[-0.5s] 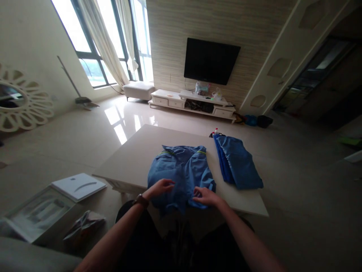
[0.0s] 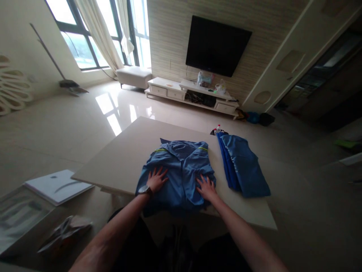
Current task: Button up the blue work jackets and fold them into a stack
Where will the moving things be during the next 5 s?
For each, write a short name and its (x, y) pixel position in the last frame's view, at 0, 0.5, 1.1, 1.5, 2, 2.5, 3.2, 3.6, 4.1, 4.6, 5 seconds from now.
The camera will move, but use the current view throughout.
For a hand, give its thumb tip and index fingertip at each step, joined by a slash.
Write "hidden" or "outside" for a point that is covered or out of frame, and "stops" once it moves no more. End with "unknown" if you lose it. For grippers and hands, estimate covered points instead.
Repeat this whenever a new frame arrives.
blue work jacket with yellow stripes: (180, 174) (175, 162) (180, 157) (180, 157) (176, 158) (175, 162) (171, 160) stops
left hand: (167, 176)/(167, 168) (167, 186)/(166, 175) (171, 175)/(171, 165) (172, 176)/(171, 166) (183, 196)/(184, 182) (178, 201)/(182, 187) (184, 194)/(182, 192) (184, 206)/(183, 204) (184, 200)/(184, 198) (183, 202)/(182, 199) (181, 207)/(181, 203)
right hand: (197, 186)/(196, 177) (196, 195)/(195, 184) (198, 195)/(196, 184) (198, 194)/(197, 184) (199, 195)/(197, 185) (199, 195)/(197, 185) (199, 193)/(198, 183) stops

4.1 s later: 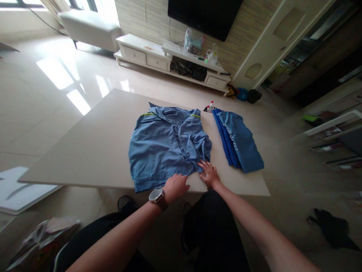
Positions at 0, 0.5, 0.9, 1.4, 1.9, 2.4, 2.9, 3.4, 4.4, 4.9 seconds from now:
left hand: (188, 186)/(186, 183) (187, 189)/(185, 185) (185, 194)/(184, 189) (184, 193)/(181, 186) (184, 191)/(182, 186) (184, 191)/(183, 186) (182, 193)/(183, 185) (182, 192)/(182, 183) (184, 183)/(183, 176) (182, 181)/(180, 180)

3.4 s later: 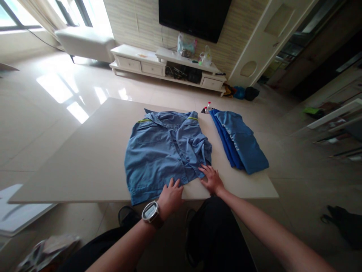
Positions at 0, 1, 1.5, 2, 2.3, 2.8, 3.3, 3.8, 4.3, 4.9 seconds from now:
left hand: (183, 201)/(183, 190) (185, 190)/(184, 183) (183, 188)/(181, 187) (180, 185)/(178, 185) (180, 183)/(180, 183) (178, 179)/(177, 179) (173, 174)/(170, 176) (171, 167)/(168, 167) (175, 166)/(171, 160) (176, 163)/(172, 160)
right hand: (201, 179)/(198, 169) (201, 179)/(197, 169) (201, 180)/(198, 169) (201, 179)/(198, 169) (200, 179)/(198, 170) (201, 178)/(197, 169) (190, 175)/(188, 174) (181, 164)/(180, 168) (179, 159)/(179, 162) (181, 163)/(179, 162)

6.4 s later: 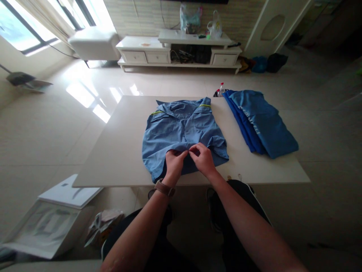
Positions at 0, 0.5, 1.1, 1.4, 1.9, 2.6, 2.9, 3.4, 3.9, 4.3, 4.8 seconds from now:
left hand: (189, 151)/(186, 149) (192, 152)/(189, 151) (193, 154)/(191, 151) (195, 169)/(191, 170) (185, 164)/(186, 162) (186, 172)/(186, 167) (185, 157)/(186, 154) (185, 150)/(188, 151) (186, 150)/(189, 147) (184, 150)/(187, 148) (183, 149)/(188, 149)
right hand: (190, 152)/(190, 153) (191, 150)/(193, 151) (192, 150)/(194, 150) (190, 155)/(192, 152) (191, 166)/(192, 162) (191, 160)/(192, 156) (191, 157)/(190, 155) (191, 154)/(189, 151) (191, 149)/(191, 149) stops

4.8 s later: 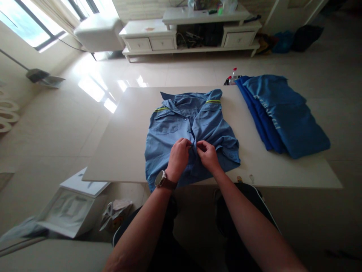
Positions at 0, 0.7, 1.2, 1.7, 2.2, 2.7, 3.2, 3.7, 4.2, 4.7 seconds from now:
blue work jacket with yellow stripes: (191, 135) (192, 136) (193, 136) (193, 135) (193, 137) (192, 136) (193, 136) (192, 138) (192, 144) (192, 144)
left hand: (187, 146)/(192, 146) (192, 147)/(195, 147) (193, 148)/(190, 139) (192, 147)/(190, 145) (195, 146)/(192, 149) (194, 146)/(192, 151) (196, 146)/(192, 151) (194, 162)/(191, 165) (190, 159)/(192, 156) (190, 155)/(192, 154)
right hand: (195, 147)/(194, 147) (195, 148)/(193, 150) (197, 146)/(197, 149) (196, 146)/(195, 150) (196, 147)/(193, 151) (196, 147)/(194, 151) (197, 144)/(198, 146) (197, 147)/(201, 145) (200, 155)/(198, 148) (198, 148)/(200, 145)

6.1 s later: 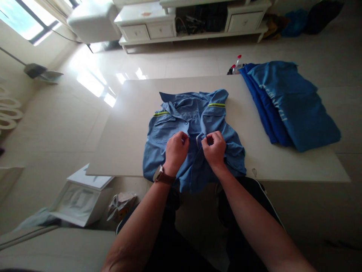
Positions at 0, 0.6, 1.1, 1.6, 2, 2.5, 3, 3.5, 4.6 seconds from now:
blue work jacket with yellow stripes: (194, 138) (194, 137) (194, 140) (193, 140) (193, 139) (193, 140) (193, 140) (192, 145) (190, 146)
left hand: (188, 140)/(190, 140) (192, 141)/(195, 141) (192, 141)/(194, 141) (195, 140)/(194, 141) (195, 139)/(193, 140) (196, 144)/(191, 137) (195, 146)/(192, 137) (194, 163)/(194, 157) (202, 134)/(208, 137)
right hand: (205, 139)/(205, 141) (197, 140)/(196, 141) (197, 141)/(197, 142) (197, 141)/(197, 140) (197, 140)/(197, 139) (198, 138)/(199, 140) (197, 139)/(199, 141) (198, 147)/(199, 140) (197, 144)/(203, 137)

